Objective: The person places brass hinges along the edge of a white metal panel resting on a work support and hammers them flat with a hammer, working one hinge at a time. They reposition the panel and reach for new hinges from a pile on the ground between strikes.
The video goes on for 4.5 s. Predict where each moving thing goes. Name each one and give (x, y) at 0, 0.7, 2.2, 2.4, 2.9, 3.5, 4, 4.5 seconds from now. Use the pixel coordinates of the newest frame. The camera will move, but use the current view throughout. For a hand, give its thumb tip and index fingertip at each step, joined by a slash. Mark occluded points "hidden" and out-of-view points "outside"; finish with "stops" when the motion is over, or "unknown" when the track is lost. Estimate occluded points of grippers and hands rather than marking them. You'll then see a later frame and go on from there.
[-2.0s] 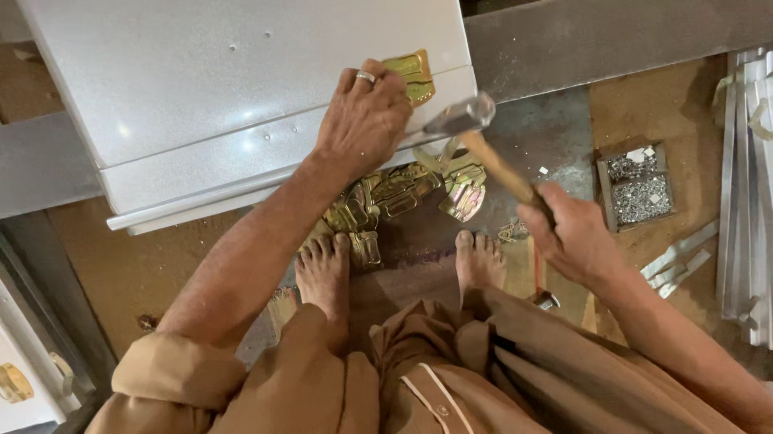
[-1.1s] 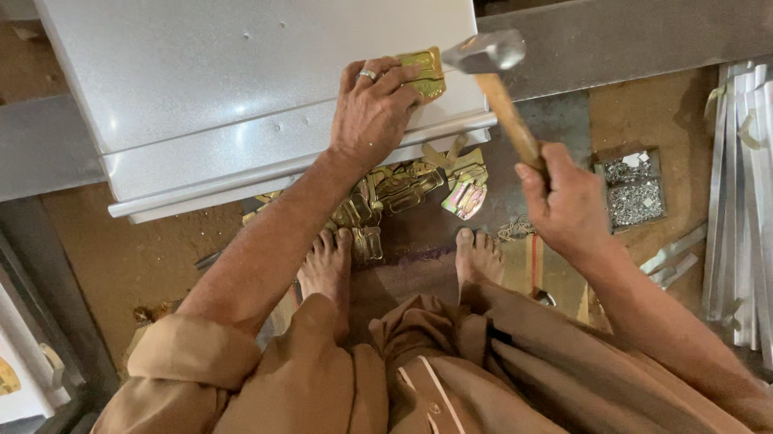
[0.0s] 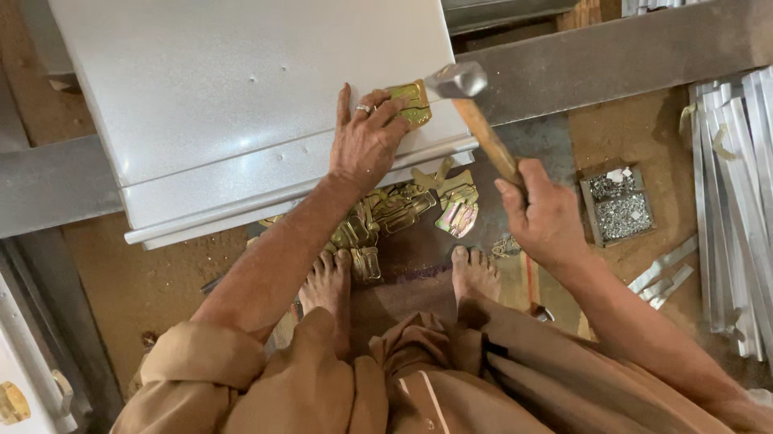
wooden-handled hammer: (487, 135) (488, 132) (700, 204) (462, 162) (457, 174) (437, 273) (445, 277) (445, 277)
white metal panel: (266, 94) (266, 94) (266, 94) (266, 94) (266, 94) (266, 94) (266, 94) (269, 112)
brass hinge: (407, 105) (407, 106) (394, 125) (394, 130) (392, 122) (396, 113) stops
left hand: (394, 130)/(409, 127) (392, 134)/(406, 130) (378, 148)/(393, 150) (378, 149)/(393, 149) (379, 146)/(396, 145) (372, 149)/(366, 122) (373, 147)/(369, 125) (332, 196)/(351, 158)
right hand: (497, 183)/(512, 171) (500, 182)/(511, 168) (619, 193)/(591, 198) (474, 187)/(481, 195) (465, 202)/(481, 201) (478, 276)/(472, 270) (475, 259)/(467, 257) (458, 239)/(452, 236)

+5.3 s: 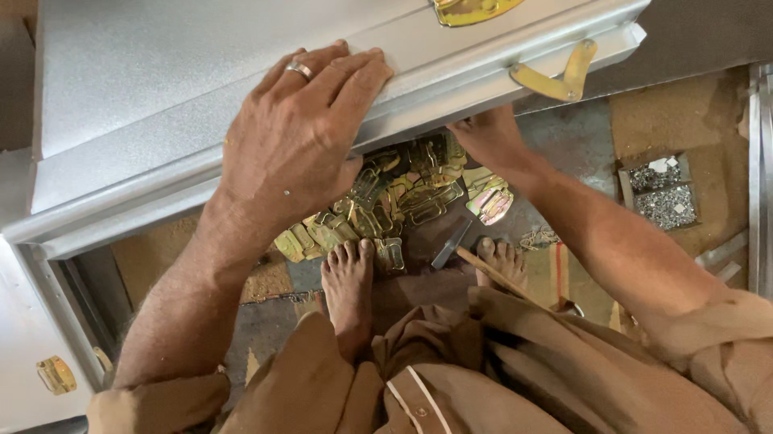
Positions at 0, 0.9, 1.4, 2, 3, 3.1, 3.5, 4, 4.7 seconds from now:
wooden-handled hammer: (486, 269) (489, 262) (487, 132) (523, 110) (557, 94) (626, 130) outside outside (475, 278)
white metal panel: (290, 60) (328, 94) (264, 84) stops
brass hinge: (473, 7) (473, 7) (473, 7) (473, 7) (473, 7) (473, 7) (473, 7) (473, 7) (447, 80)
left hand: (348, 130)/(371, 75) (397, 197)/(389, 137) (440, 171)/(422, 89) (440, 167)/(420, 87) (434, 166)/(417, 83) (437, 172)/(417, 89) (435, 168)/(420, 84) (436, 167)/(418, 82) (431, 81)/(431, 59)
right hand: (432, 108)/(441, 80) (510, 280)/(513, 273) (515, 172)/(539, 166) (529, 158)/(549, 159) (565, 165)/(571, 169) (553, 165)/(554, 177) (753, 148)/(703, 163) (650, 185)/(627, 176) (518, 269)/(514, 263)

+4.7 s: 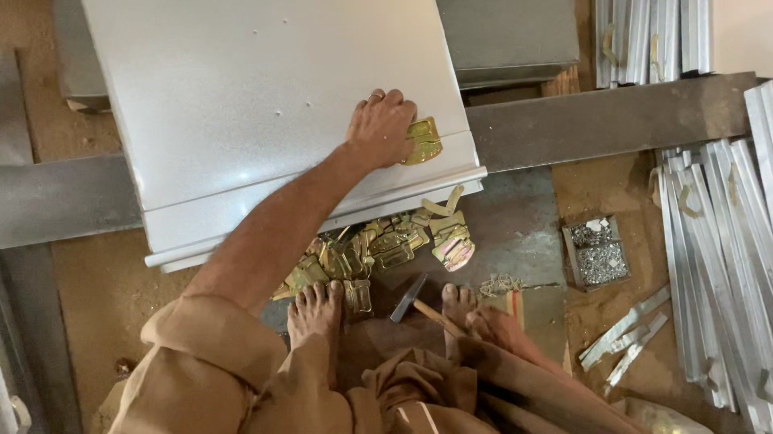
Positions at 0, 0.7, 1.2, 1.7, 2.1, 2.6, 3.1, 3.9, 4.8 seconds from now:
wooden-handled hammer: (440, 319) (444, 322) (444, 322) (444, 322) (449, 316) (474, 270) (471, 184) (469, 180) (715, 259)
white metal panel: (284, 115) (306, 137) (298, 122) (290, 149) (294, 145) stops
brass hinge: (419, 141) (420, 142) (440, 103) (409, 166) (401, 178) stops
left hand: (404, 140)/(405, 123) (391, 201)/(431, 166) (370, 189)/(440, 119) (371, 219)/(420, 197) (372, 231)/(405, 209) (373, 230)/(410, 211) (418, 226)/(399, 170) (418, 225)/(401, 171) (419, 221)/(401, 164)
right hand: (479, 311)/(475, 307) (474, 278)/(467, 276) (411, 154)/(413, 126) (460, 252)/(465, 246) (476, 338)/(487, 330) (497, 298)/(502, 304) (495, 226)/(516, 231) (496, 226)/(502, 248) (694, 275)/(634, 246)

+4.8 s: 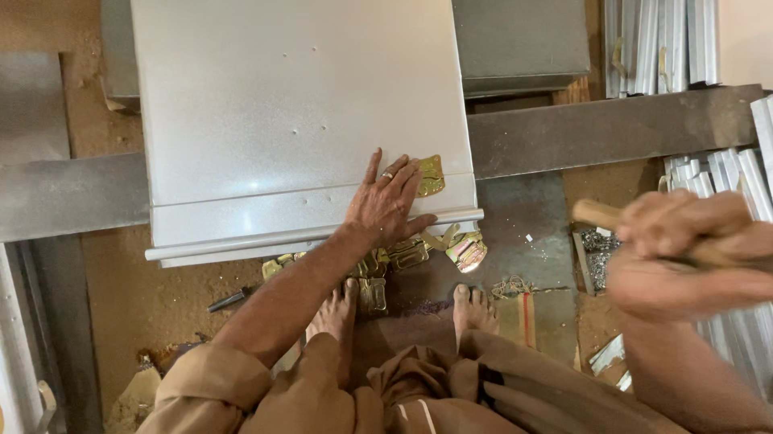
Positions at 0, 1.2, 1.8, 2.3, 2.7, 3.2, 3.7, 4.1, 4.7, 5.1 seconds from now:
wooden-handled hammer: (719, 247) (467, 308) (467, 308) (467, 308) (467, 308) (474, 304) (450, 179) (445, 185) (480, 194) (691, 281)
white metal panel: (302, 121) (302, 121) (328, 120) (326, 108) (340, 147) (331, 147) (302, 128) stops
brass hinge: (422, 177) (422, 177) (477, 95) (498, 87) (457, 164) (440, 173) stops
left hand: (433, 222)/(417, 167) (388, 225)/(412, 199) (420, 170)/(474, 114) (453, 156)/(504, 93) (438, 211)/(461, 190) (428, 226)/(442, 204) (410, 221)/(423, 199) (406, 230)/(419, 207) (409, 233)/(420, 209) (397, 238)/(408, 214)
right hand: (700, 264)/(643, 241) (490, 311)/(498, 326) (477, 210)/(469, 209) (427, 154)/(430, 130) (488, 268)/(494, 268) (506, 331)/(523, 328) (492, 231)/(511, 231) (488, 236)/(506, 236) (517, 237)/(505, 270) (557, 247)/(544, 262)

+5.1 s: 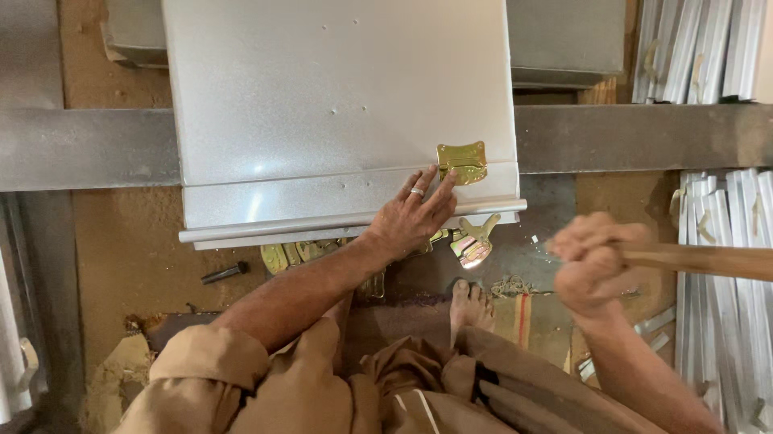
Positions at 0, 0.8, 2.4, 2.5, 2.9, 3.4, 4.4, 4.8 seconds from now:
wooden-handled hammer: (700, 258) (568, 147) hidden outside (636, 168) (474, 298) stops
white metal panel: (342, 106) (342, 106) (342, 106) (342, 106) (376, 86) (424, 83) (491, 92) (482, 78)
left hand: (435, 216)/(448, 197) (441, 214)/(459, 193) (483, 226)/(466, 153) (495, 217)/(475, 148) (396, 245)/(391, 200) (329, 179)/(326, 158) (400, 151)/(416, 131) (392, 227)/(385, 205)
right hand: (586, 234)/(572, 245) (553, 216)/(554, 224) unknown

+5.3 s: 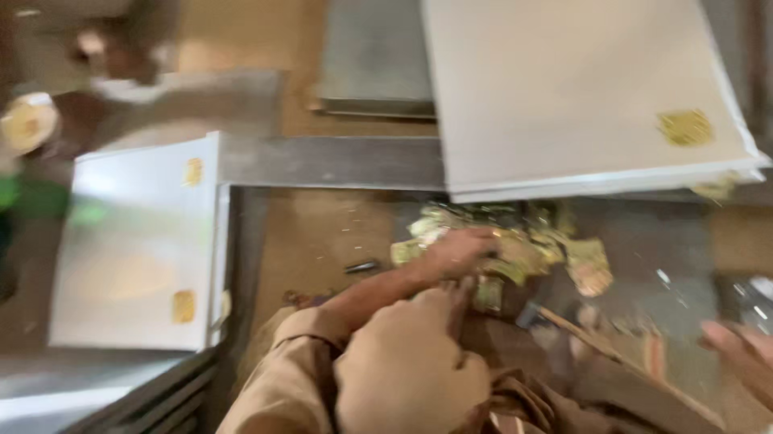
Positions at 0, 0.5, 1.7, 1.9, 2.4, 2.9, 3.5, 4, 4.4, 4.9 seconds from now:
wooden-handled hammer: (574, 332) (574, 332) (574, 332) (574, 332) (568, 319) (551, 331) (552, 331) (560, 337) stops
white metal panel: (586, 90) (586, 90) (586, 90) (586, 90) (586, 90) (586, 90) (586, 90) (609, 89) (598, 109) (598, 109)
brass hinge: (513, 253) (655, 309) (735, 334) (558, 105) (505, 138) (503, 140) (504, 140) (510, 130) (505, 138) (506, 140)
brass hinge: hidden hidden (758, 318) (569, 254) hidden hidden hidden hidden hidden hidden
left hand: (488, 262)/(503, 247) (701, 248)/(711, 228) (697, 278)/(708, 271) (542, 93)/(551, 76) (493, 141)/(496, 117) (489, 163)/(490, 139) (489, 162)/(489, 141) (474, 91)/(456, 63) (490, 162)/(486, 133) (492, 165)/(491, 140)
right hand: (672, 327)/(686, 335) (687, 287)/(663, 264) (739, 332)/(686, 312) (593, 286)/(602, 279) (585, 340)/(599, 325) (579, 327)/(578, 326) (571, 312)/(576, 317) (604, 315)/(594, 303) (592, 308)/(584, 302) (586, 307)/(582, 306)

